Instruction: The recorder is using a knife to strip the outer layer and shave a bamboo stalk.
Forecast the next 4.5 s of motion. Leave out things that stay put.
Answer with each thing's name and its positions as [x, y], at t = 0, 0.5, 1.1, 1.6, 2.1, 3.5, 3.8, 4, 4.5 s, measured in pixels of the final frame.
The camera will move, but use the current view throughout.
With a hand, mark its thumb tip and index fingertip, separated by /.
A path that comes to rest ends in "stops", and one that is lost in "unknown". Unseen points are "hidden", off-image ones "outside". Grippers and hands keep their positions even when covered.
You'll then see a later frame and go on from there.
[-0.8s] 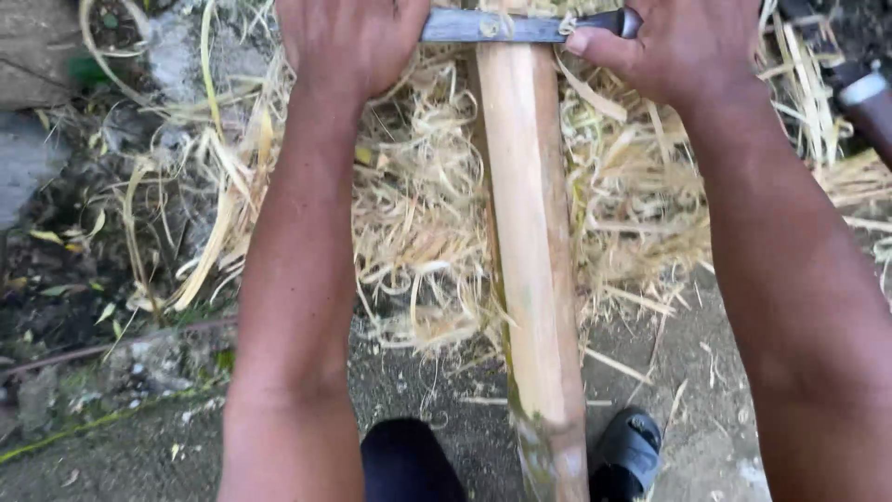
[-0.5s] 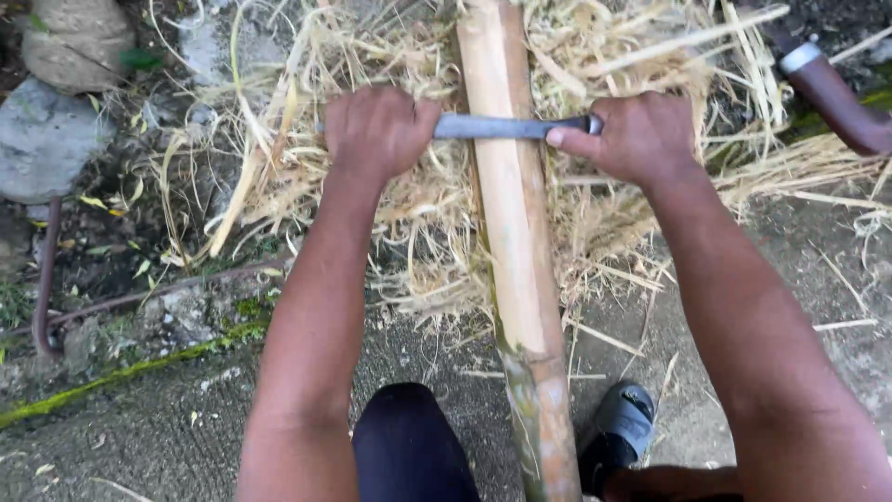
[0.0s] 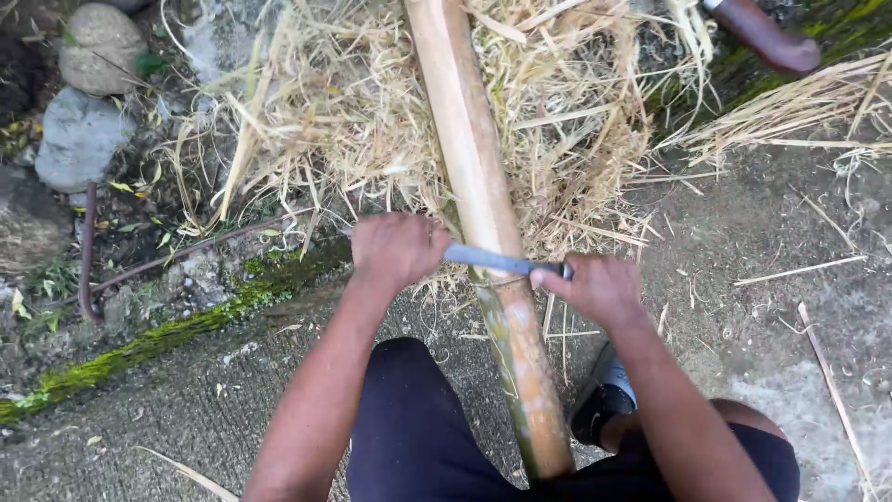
steel knife with dark handle: [492, 261] [491, 263] [487, 200] [456, 30] [461, 26] [456, 42] [484, 31] [465, 85] [497, 274]
left hand: [437, 226]/[413, 249] [439, 237]/[415, 250] [431, 172]/[401, 196] outside/[369, 21] outside/[363, 16] unknown
right hand: [533, 281]/[575, 293] [529, 283]/[572, 295] [527, 228]/[572, 246] [512, 54]/[557, 61] unknown

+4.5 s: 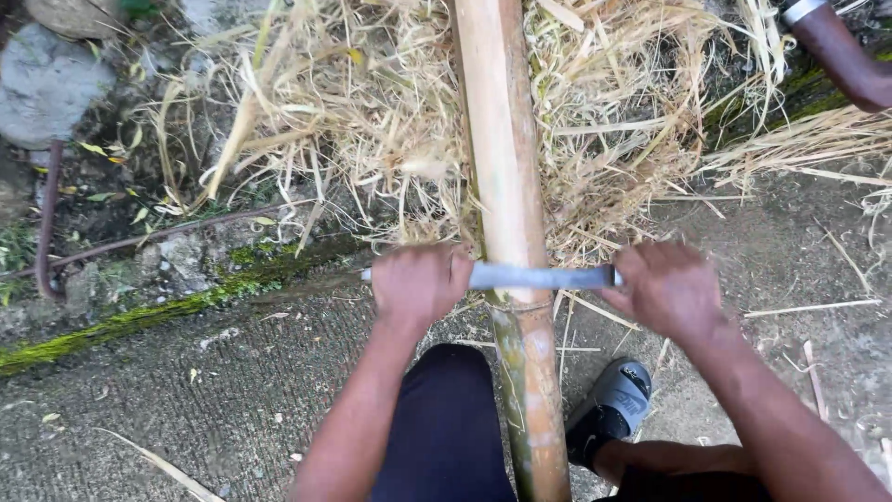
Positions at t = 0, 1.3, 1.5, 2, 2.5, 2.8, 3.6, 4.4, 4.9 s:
steel knife with dark handle: [537, 278] [535, 23] [535, 57] [537, 205] [525, 272] [520, 263] [521, 201] [525, 85] [527, 11]
left hand: [457, 246]/[440, 268] outside/[432, 12] [451, 10]/[432, 30] [453, 175]/[438, 199] [438, 240]/[426, 260] [441, 232]/[430, 246] [428, 167]/[418, 185] unknown
right hand: [588, 287]/[635, 267] [621, 36]/[636, 31] [622, 66]/[637, 83] [615, 201]/[629, 227] [598, 253]/[625, 276] [596, 256]/[612, 260] [599, 189]/[617, 196] outside [607, 35]/[628, 18]

